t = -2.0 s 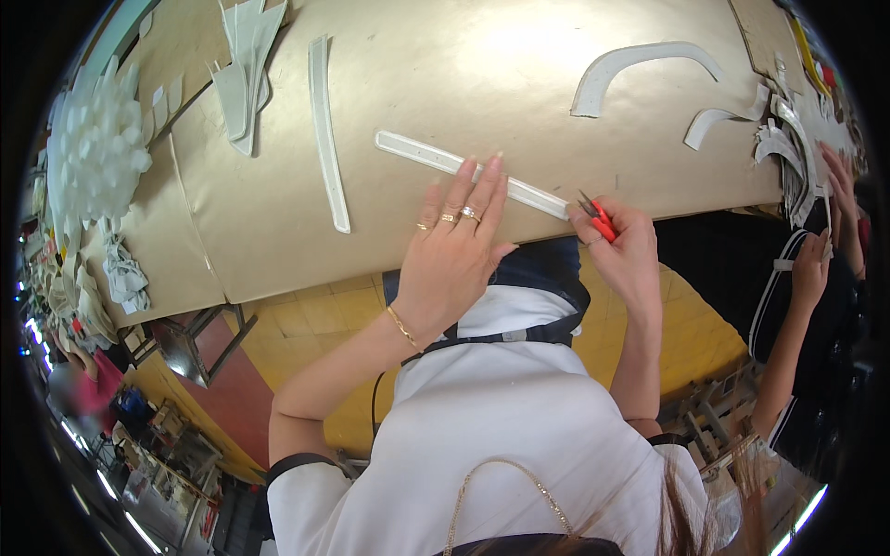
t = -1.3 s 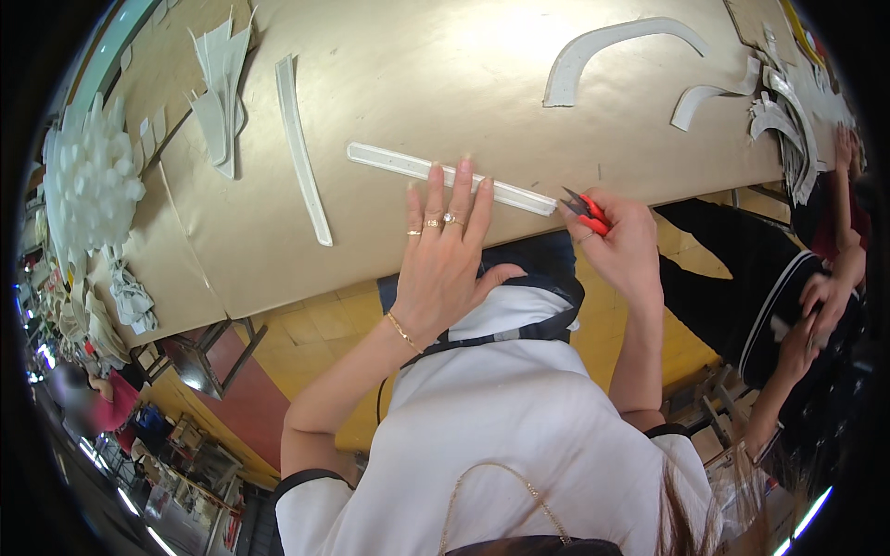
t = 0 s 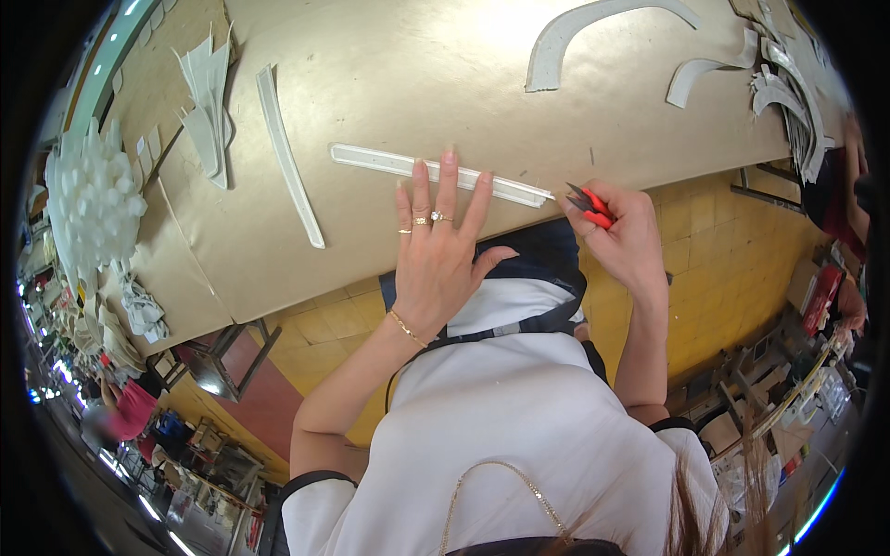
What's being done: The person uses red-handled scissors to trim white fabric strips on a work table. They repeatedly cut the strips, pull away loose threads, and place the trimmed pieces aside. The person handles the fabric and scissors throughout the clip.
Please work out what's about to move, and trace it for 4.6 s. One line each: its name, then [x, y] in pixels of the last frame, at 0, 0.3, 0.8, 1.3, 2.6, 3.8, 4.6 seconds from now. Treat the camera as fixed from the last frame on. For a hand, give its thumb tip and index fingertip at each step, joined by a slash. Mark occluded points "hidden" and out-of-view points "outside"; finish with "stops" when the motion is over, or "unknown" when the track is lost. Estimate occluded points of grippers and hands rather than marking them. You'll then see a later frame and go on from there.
red-handled scissors: [592, 207] [593, 206] [586, 205] [568, 202] [537, 157] [537, 142] [531, 140]
straight white fabric strip: [439, 172] [439, 172] [439, 173] [431, 175] [481, 129] [485, 136] [483, 140]
thin white tape: [552, 197] [551, 197] [549, 195] hidden [558, 113] [533, 111] [521, 108]
left hand: [512, 255]/[487, 173] [510, 257]/[501, 178] [510, 272]/[522, 187] [517, 267]/[528, 192] [479, 121]/[483, 123] [484, 118]/[489, 124] [484, 118]/[490, 129]
right hand: [569, 202]/[590, 218] [568, 201]/[590, 218] [566, 204]/[581, 212] [551, 205]/[567, 202] [531, 159]/[530, 134] [524, 138]/[524, 120] [517, 136]/[522, 108]

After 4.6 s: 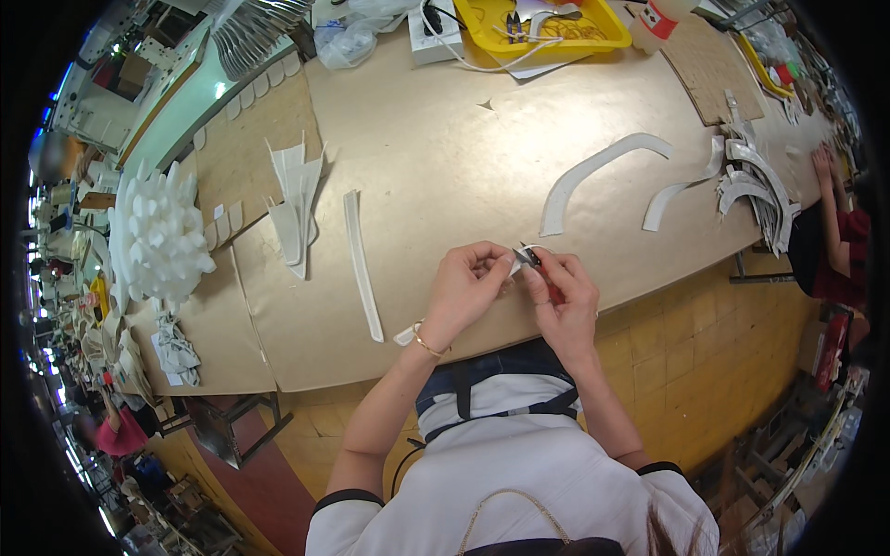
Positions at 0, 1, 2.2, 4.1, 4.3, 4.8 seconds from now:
red-handled scissors: [542, 272] [536, 267] [639, 278] [589, 334] [581, 337] [562, 324]
straight white fabric strip: [506, 270] [507, 268] [364, 259] [378, 239] [374, 237] [365, 211]
straight white fabric strip: [359, 267] [359, 267] [359, 267] [381, 229] [379, 228] [366, 210]
thin white tape: [535, 247] hidden [604, 309] [554, 345] [548, 349] [527, 338]
left hand: [509, 255]/[513, 263] [507, 258]/[512, 255] [475, 209]/[453, 178] [380, 241]/[358, 232] [383, 247]/[359, 229] [367, 211]/[354, 186]
right hand: [532, 270]/[537, 248] [528, 268]/[530, 251] [604, 276]/[608, 277] [560, 349]/[564, 345] [554, 355]/[557, 353] [538, 344]/[540, 340]

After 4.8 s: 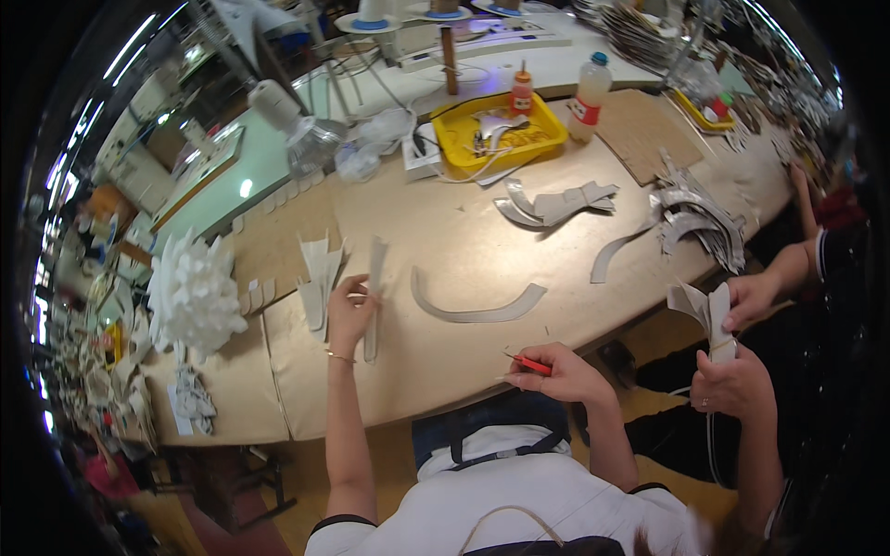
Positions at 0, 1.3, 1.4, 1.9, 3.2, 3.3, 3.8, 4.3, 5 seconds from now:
red-handled scissors: [530, 364] [551, 383] [552, 384] [568, 369] [484, 361] [472, 359] stops
long curved white fabric strip: [474, 317] [474, 317] [474, 317] [474, 317] [509, 353] [510, 355] [518, 355] stops
thin white tape: [502, 378] [522, 404] [523, 405] [545, 392] [449, 365] [438, 357] [445, 353] stops
left hand: [375, 296]/[365, 277] [372, 474]/[400, 412] [357, 490]/[389, 432] [223, 451]/[261, 464] [435, 364]/[434, 362] [424, 354]/[421, 353] [432, 346]/[425, 343] stops
right hand: [511, 381]/[514, 381] [526, 410]/[530, 404] [527, 409]/[531, 403] [550, 392]/[550, 385] [463, 368]/[474, 371] stops

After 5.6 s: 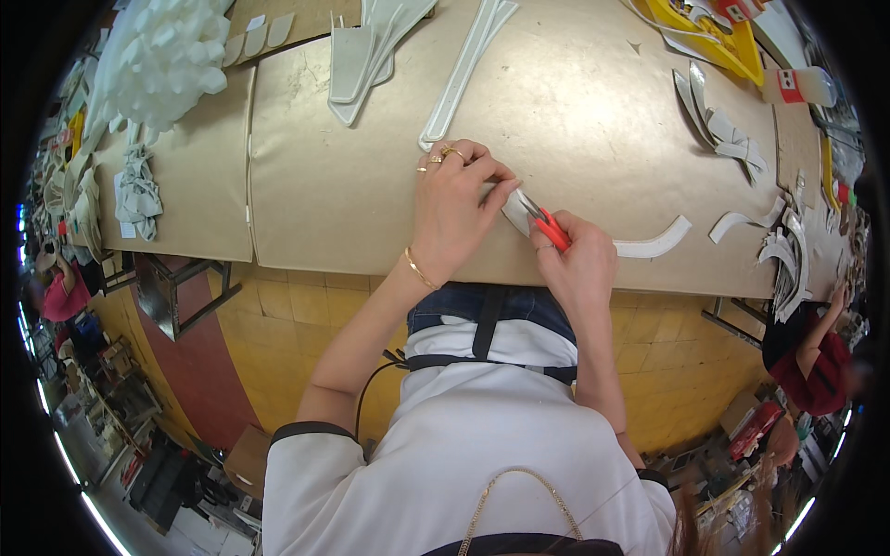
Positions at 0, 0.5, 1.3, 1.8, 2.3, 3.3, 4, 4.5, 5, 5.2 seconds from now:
red-handled scissors: [548, 225] [546, 224] [564, 246] [570, 241] [570, 235] [582, 239] [545, 231] [548, 227] [544, 225] [509, 223]
long curved white fabric strip: [595, 247] [596, 247] [596, 245] [596, 248] [594, 247] [586, 245] [541, 236] [542, 236] [541, 235] [527, 237]
thin white tape: [523, 203] [519, 197] [534, 217] [537, 217] [533, 212] [541, 223] [504, 222] [511, 223] [497, 217] [475, 205]
left hand: [508, 183]/[502, 174] [488, 231]/[510, 202] [487, 230]/[519, 195] [492, 235]/[521, 202] [486, 239]/[539, 215] [518, 271]/[555, 229] [482, 271]/[494, 216] [491, 276]/[498, 221] [513, 291]/[511, 225] [485, 283]/[484, 217]
right hand: [541, 232]/[549, 239] [537, 229]/[546, 236] [550, 242]/[555, 256] [554, 236]/[560, 252] [555, 234]/[562, 247] [570, 241]/[579, 247] [530, 235]/[547, 240] [538, 232]/[554, 237] [534, 230]/[547, 226] [508, 228]/[520, 231]

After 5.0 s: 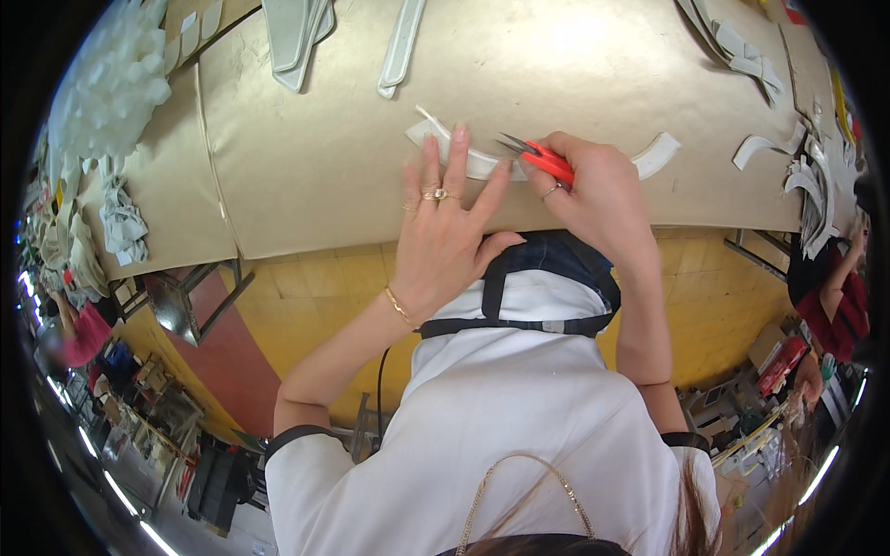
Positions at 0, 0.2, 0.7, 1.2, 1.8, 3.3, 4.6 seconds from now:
red-handled scissors: [542, 160] [501, 162] [557, 172] [560, 185] [544, 182] [547, 187] [557, 186]
long curved white fabric strip: [541, 171] [524, 175] [506, 177] [506, 178] [509, 182] [482, 190] [479, 186]
thin white tape: [487, 157] [459, 148] [502, 169] [503, 172] hidden [507, 183] [514, 183]
left hand: [518, 238]/[505, 165] [485, 234]/[472, 159] [490, 240]/[461, 159] [496, 247]/[470, 161] [522, 253]/[495, 175] [521, 254]/[493, 187] [533, 241]/[505, 183]
right hand: [531, 166]/[547, 161] [501, 168]/[517, 169] [543, 179]/[560, 182] [548, 190]/[559, 187] [539, 190]/[549, 180] [535, 194]/[547, 188] [545, 189]/[565, 197]

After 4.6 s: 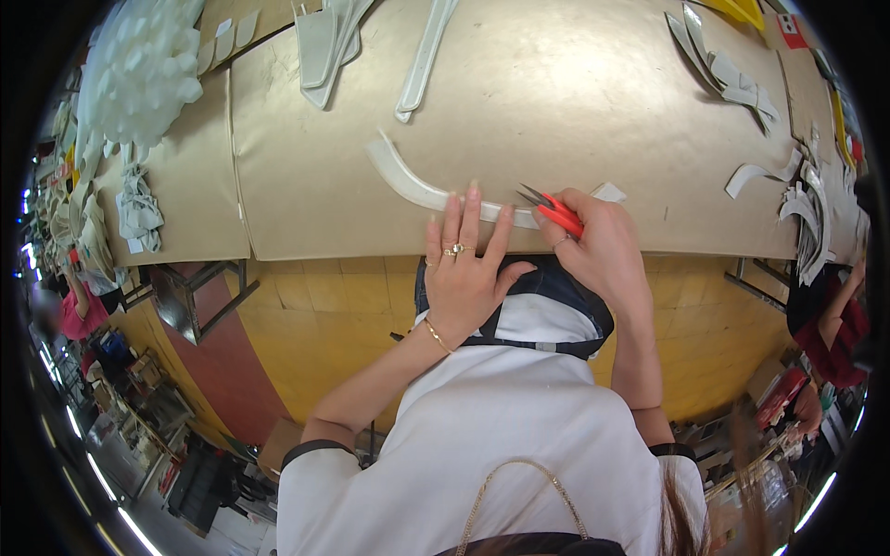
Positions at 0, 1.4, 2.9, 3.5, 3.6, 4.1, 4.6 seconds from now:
red-handled scissors: [555, 213] [535, 219] [523, 212] [690, 302] [718, 301] [716, 241] [540, 232]
long curved white fabric strip: [483, 210] [445, 216] [416, 209] [414, 210] [409, 207] [412, 207] [419, 206]
thin white tape: [516, 208] [495, 218] [491, 217] [553, 243] [568, 248] [548, 235] [502, 214]
left hand: [531, 264]/[508, 208] [500, 285]/[474, 216] [508, 291]/[481, 221] [499, 283]/[477, 218] [498, 281]/[475, 216] [498, 278]/[474, 213] [508, 273]/[485, 217]
right hand: [543, 215]/[562, 223] [524, 226]/[536, 215] [517, 220]/[530, 215] [672, 292]/[679, 308] [706, 288]/[705, 305] [682, 232]/[704, 218] [531, 235]/[541, 218]

